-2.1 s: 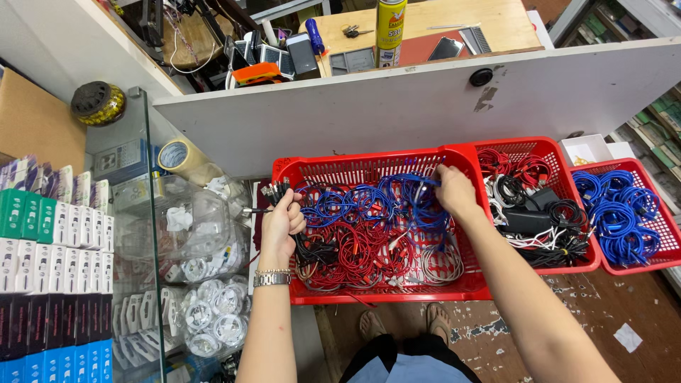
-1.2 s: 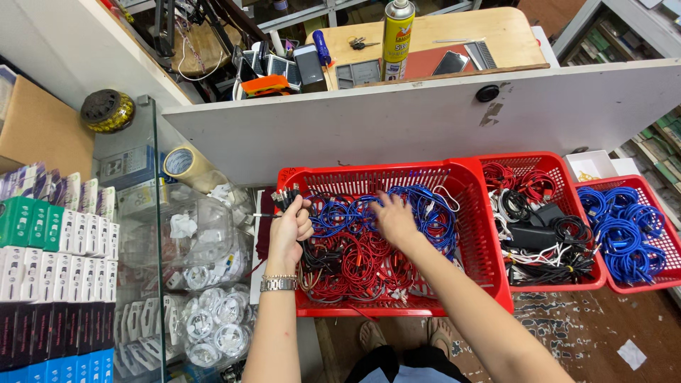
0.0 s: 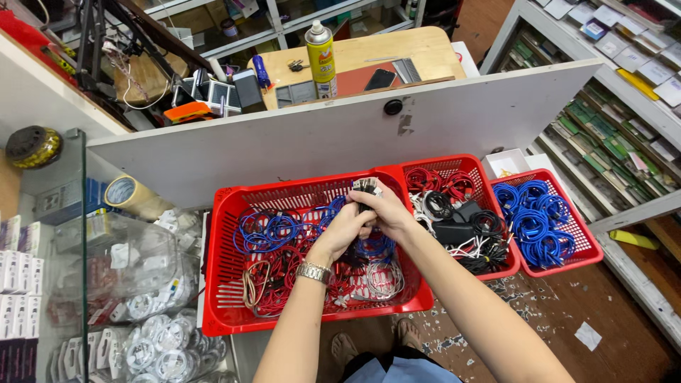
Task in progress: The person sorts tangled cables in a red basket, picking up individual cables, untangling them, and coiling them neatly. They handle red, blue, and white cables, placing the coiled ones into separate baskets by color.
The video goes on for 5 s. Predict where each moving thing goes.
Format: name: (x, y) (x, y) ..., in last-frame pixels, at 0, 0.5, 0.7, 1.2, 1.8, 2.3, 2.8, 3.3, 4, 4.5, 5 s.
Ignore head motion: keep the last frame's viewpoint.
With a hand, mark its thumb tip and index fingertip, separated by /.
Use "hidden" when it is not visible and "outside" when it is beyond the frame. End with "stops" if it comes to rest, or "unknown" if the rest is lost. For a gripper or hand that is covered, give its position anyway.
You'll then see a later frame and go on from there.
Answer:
bundle of black cables: (362, 213) (446, 195) (465, 184) (488, 181) (480, 177) (463, 169) (402, 186) (346, 212) (356, 229) (323, 224) (351, 212)
rubber band: hidden hidden hidden hidden hidden (474, 153) (418, 169) (366, 200) (358, 215) (340, 220) (351, 213)
left hand: (376, 213)/(371, 217) (453, 192)/(450, 206) (473, 173)/(471, 188) (499, 169)/(496, 182) (487, 165)/(488, 176) (473, 152)/(466, 165) (420, 168)/(413, 177) (356, 199)/(356, 207) (358, 230)/(359, 234) (324, 209)/(330, 219) (351, 218)/(350, 225)
right hand: (352, 193)/(354, 188) (444, 160)/(436, 158) (486, 145)/(473, 152) (504, 164)/(513, 176) (520, 168)/(519, 165) (482, 158)/(476, 158) (425, 171)/(421, 175) (391, 180)/(388, 191) (355, 228)/(354, 222) (369, 221)/(375, 241) (377, 201)/(360, 181)

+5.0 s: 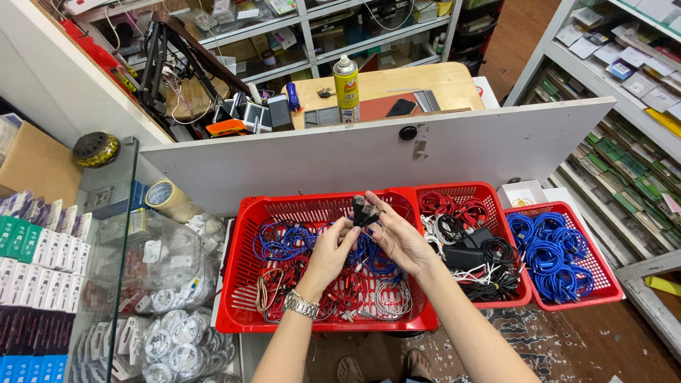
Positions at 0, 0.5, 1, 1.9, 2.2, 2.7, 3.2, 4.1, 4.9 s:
bundle of black cables: (359, 223) (349, 225) (349, 228) (382, 233) (422, 239) (512, 252) (498, 274) (492, 268) (492, 268)
left hand: (358, 230)/(358, 236) (352, 227)/(357, 227) (348, 224)/(353, 227) (386, 244)/(381, 253) (409, 264)/(402, 270) (463, 254)/(481, 238) (469, 300)/(457, 262) (468, 273)/(464, 253) (292, 267)/(299, 265)
right hand: (383, 214)/(368, 195) (362, 230)/(371, 202) (382, 220)/(374, 201) (377, 217)/(374, 219) (442, 206)/(439, 210) (530, 226)/(531, 230) (505, 252)/(520, 228) (480, 241)/(477, 220) (324, 273)/(324, 271)

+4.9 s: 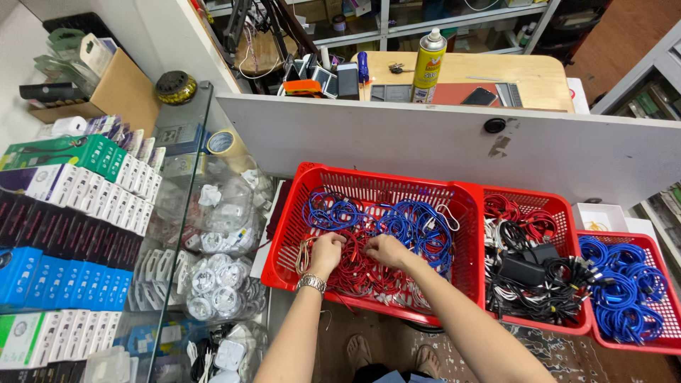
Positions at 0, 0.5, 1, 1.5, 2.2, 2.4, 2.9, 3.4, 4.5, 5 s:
red cable: (353, 251) (357, 221) (349, 241) (342, 235) (375, 205) (385, 183) (454, 155) (428, 201) (380, 170) (371, 176)
grey braided cable: hidden hidden hidden hidden hidden hidden (363, 253) (335, 263) stops
left hand: (337, 240)/(343, 239) (351, 227)/(353, 223) (340, 266)/(340, 268) (339, 226)/(345, 248) (357, 196)/(355, 217) (377, 163)/(377, 181) (377, 231)/(381, 233) (344, 213)/(345, 212) (338, 173)/(337, 177) (351, 159)/(368, 161)
right hand: (366, 252)/(365, 250) (363, 214)/(365, 214) (359, 239)/(359, 232) (343, 235)/(341, 243) (426, 183)/(423, 182) (382, 218)/(376, 201) (437, 147)/(438, 170) (428, 213)/(418, 198) (423, 200)/(417, 210) (393, 226)/(383, 224)

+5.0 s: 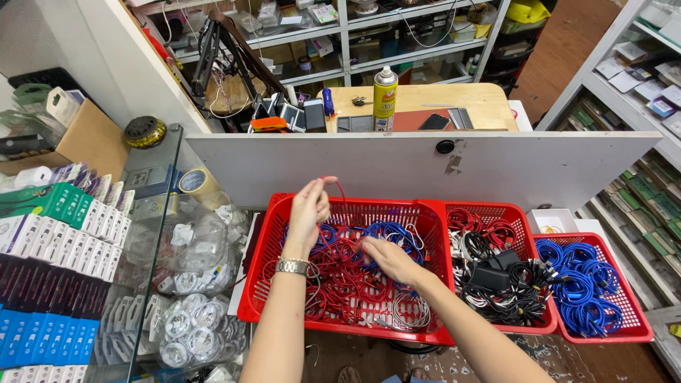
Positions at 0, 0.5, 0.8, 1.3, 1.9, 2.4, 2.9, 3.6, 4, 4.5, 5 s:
red cable: (340, 197) (352, 213) (368, 199) (354, 185) (338, 223) (313, 200) (307, 186) (341, 214) (310, 176) (335, 221) (334, 184)
left hand: (319, 182)/(336, 183) (348, 206)/(351, 224) (337, 228)/(341, 242) (327, 203)/(340, 207) (330, 216)/(345, 238) (332, 207)/(329, 215) (302, 173)/(313, 170) (345, 198)/(343, 219) (283, 156)/(282, 164) (325, 219)/(320, 231) (323, 172)/(334, 173)
right hand: (365, 243)/(357, 242) (364, 219)/(362, 204) (404, 192)/(401, 175) (396, 188)/(389, 194) (362, 198)/(360, 201) (351, 236)/(347, 244) (341, 233)/(334, 246) (372, 203)/(374, 206) (380, 197)/(374, 206) (369, 212)/(364, 217) (351, 230)/(348, 237)

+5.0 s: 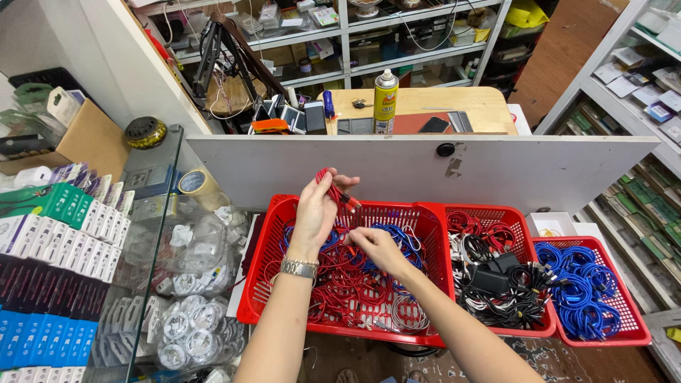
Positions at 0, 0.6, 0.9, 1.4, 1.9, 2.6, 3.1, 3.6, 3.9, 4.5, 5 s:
red cable: (334, 188) (342, 212) (337, 203) (384, 229) (433, 240) (505, 228) (495, 220) (503, 238) stops
grey braided cable: (315, 285) (315, 285) (315, 285) (315, 285) (315, 285) (315, 285) (315, 285) (315, 285) (311, 264) (334, 251) (348, 236)
left hand: (323, 177)/(334, 178) (328, 201)/(337, 215) (344, 198)/(347, 204) (383, 220)/(392, 225) (425, 236)/(431, 229) (504, 230)/(492, 215) (483, 217)/(485, 217) (338, 262)/(338, 260) (340, 233)/(342, 239) (338, 259)/(342, 240) (350, 244)/(342, 229)
right hand: (351, 234)/(348, 242) (378, 208)/(371, 207) (345, 247)/(344, 238) (384, 232)/(378, 218) (441, 243)/(430, 234) (511, 234)/(511, 219) (503, 216)/(502, 202) (382, 241)/(376, 230) (359, 219)/(356, 223) (354, 234)/(355, 236) (355, 222)/(361, 224)

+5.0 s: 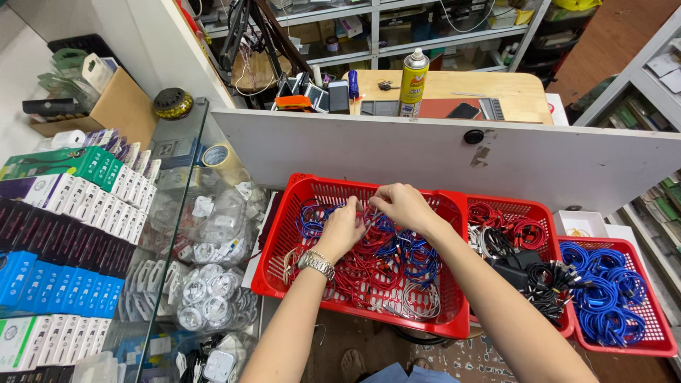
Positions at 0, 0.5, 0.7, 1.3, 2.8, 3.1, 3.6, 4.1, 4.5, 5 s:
grey braided cable: (364, 213) (360, 195) (310, 202) (302, 261) stops
red cable: hidden hidden hidden (376, 208) (395, 206) (361, 218) (370, 208) (359, 216) (366, 207) (372, 201)
left hand: (365, 224)/(358, 209) (344, 201)/(345, 196) (307, 214)/(302, 213) (374, 198)/(377, 206) (340, 219)/(343, 217) (348, 201)/(352, 204) (323, 207)/(331, 208) (351, 209)/(357, 210) (332, 220)/(341, 222) (367, 203)/(370, 210)
right hand: (372, 201)/(378, 205) (386, 231)/(389, 229) (405, 216)/(410, 221) (390, 228)/(395, 234) (356, 222)/(362, 223) (350, 261)/(357, 264) (393, 200)/(390, 207) (362, 210)/(369, 203) (397, 177)/(396, 179) (382, 192)/(387, 186)

